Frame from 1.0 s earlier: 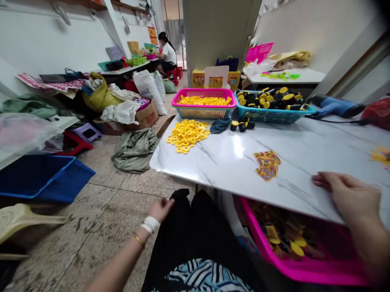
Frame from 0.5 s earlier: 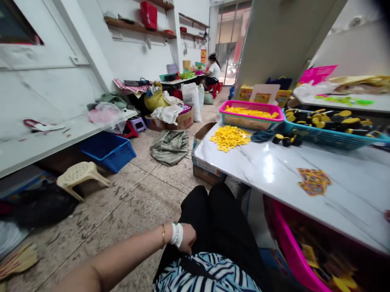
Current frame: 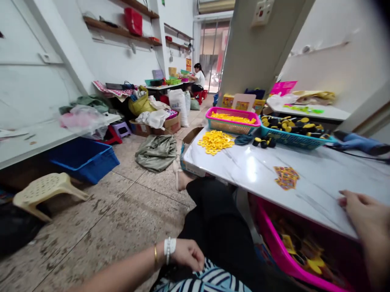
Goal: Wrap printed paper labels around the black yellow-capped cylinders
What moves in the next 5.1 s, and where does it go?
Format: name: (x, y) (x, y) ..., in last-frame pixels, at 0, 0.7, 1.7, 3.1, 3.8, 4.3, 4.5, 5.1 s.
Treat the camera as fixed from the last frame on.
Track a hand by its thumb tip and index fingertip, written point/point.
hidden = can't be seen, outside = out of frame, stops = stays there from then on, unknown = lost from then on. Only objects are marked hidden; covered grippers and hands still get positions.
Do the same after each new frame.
printed yellow paper label: hidden hidden hidden hidden (276, 178) (270, 183) (266, 185) (253, 161)
left hand: (203, 275)/(196, 271) (228, 162)/(223, 167) (239, 157)/(233, 161) (254, 155)/(247, 161) (253, 167)/(249, 171) (257, 174)/(253, 177) (255, 178)/(251, 182) (249, 158)/(247, 162)

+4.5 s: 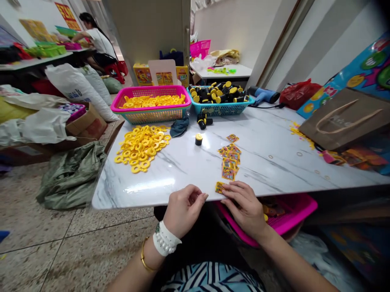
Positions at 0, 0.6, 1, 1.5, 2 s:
printed yellow paper label: (220, 188) (196, 177) (185, 180) (179, 180) (172, 181)
left hand: (207, 193)/(203, 198) (189, 177)/(188, 182) (175, 177)/(177, 179) (166, 184)/(169, 182) (170, 182)/(173, 186)
right hand: (226, 198)/(221, 192) (207, 185)/(199, 179) (188, 177)/(189, 178) (185, 178)/(187, 184) (179, 176)/(179, 178)

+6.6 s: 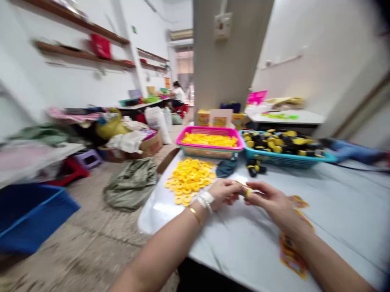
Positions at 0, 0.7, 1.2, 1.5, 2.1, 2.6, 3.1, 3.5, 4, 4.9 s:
black yellow-capped cylinder: (246, 191) (249, 196) (250, 198) (249, 198) (255, 210) outside hidden hidden hidden hidden
printed yellow paper label: (241, 189) (247, 193) (248, 195) (248, 195) (253, 206) outside hidden hidden hidden hidden
printed yellow paper label: hidden hidden hidden hidden hidden (290, 257) (292, 259) (290, 254) (253, 197) (254, 188)
left hand: (250, 187)/(248, 194) (248, 181)/(249, 195) (249, 185)/(250, 200) (248, 182)/(248, 198) (261, 196)/(258, 219) (270, 201)/(266, 211) (266, 211)/(258, 214) (270, 215)/(261, 218) (261, 198)/(256, 203) (245, 183)/(247, 193)
right hand: (246, 191)/(242, 183) (253, 198)/(250, 188) (254, 199)/(254, 199) (251, 198)/(250, 195) (259, 215)/(260, 213) outside (301, 258)/(295, 257) (298, 260)/(294, 259) (260, 202)/(254, 198) (261, 184)/(261, 199)

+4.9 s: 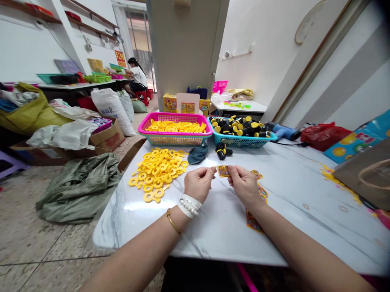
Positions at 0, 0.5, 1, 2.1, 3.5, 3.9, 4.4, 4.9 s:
black yellow-capped cylinder: (221, 155) (222, 152) (222, 149) (234, 168) (226, 172) (226, 173) (226, 176) (231, 173)
printed yellow paper label: (223, 171) (193, 156) (216, 170) (214, 173) (214, 174) (215, 174) (216, 173) (219, 173)
left hand: (215, 167)/(216, 177) (199, 157)/(194, 160) (215, 167)/(207, 171) (211, 173)/(214, 171) (211, 169)/(212, 171) (212, 169)/(211, 172) (214, 167)/(211, 172) (215, 169)/(215, 172)
right hand: (229, 166)/(228, 180) (225, 137)/(213, 151) (216, 145)/(219, 142) (237, 169)/(233, 161) (225, 174)/(232, 170) (223, 178)/(231, 171) (224, 183)/(230, 174) (228, 180)/(233, 170)

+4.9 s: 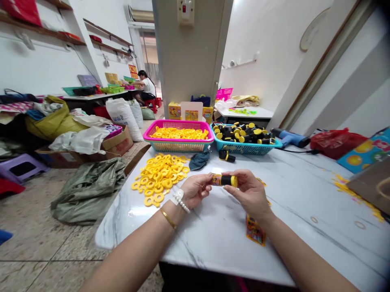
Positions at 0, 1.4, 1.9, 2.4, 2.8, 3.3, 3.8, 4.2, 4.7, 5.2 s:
black yellow-capped cylinder: (229, 180) (222, 183) (221, 184) (226, 188) (220, 187) (226, 189) (222, 189) (227, 189) (228, 203) (235, 214)
printed yellow paper label: (216, 179) (219, 183) (217, 184) (222, 188) (217, 186) (223, 189) (220, 189) (225, 187) (226, 200) (233, 214)
left hand: (214, 175)/(215, 178) (221, 180)/(220, 182) (226, 187)/(223, 181) (228, 191)/(226, 185) (224, 183)/(221, 188) (229, 185)/(225, 191) (222, 176)/(221, 187) (225, 183)/(226, 188) (227, 182)/(229, 201) (238, 201)/(237, 216)
right hand: (226, 187)/(231, 177) (226, 189)/(224, 178) (224, 190)/(223, 184) (224, 189)/(223, 188) (222, 191)/(223, 183) (229, 188)/(229, 192) (236, 174)/(228, 188) (232, 193)/(229, 185) (232, 206)/(230, 197) (242, 218)/(240, 214)

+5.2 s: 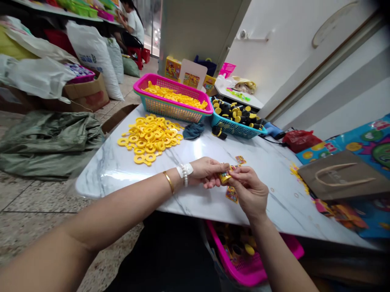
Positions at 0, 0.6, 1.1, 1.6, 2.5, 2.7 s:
black yellow-capped cylinder: (225, 177) (245, 239) hidden hidden hidden hidden
printed yellow paper label: (224, 177) (244, 236) hidden hidden hidden hidden
printed yellow paper label: hidden (235, 193) (233, 190) (211, 146) (211, 158) (207, 151)
left hand: (234, 166)/(225, 179) (229, 169)/(224, 170) (224, 168)/(219, 173) (211, 144)/(205, 153) (210, 150)/(205, 154) (207, 147)/(202, 150)
right hand: (231, 181)/(231, 177) (255, 250)/(248, 241) (236, 190)/(231, 186) (215, 141)/(212, 147) (214, 151)/(211, 155) (214, 152)/(212, 162)

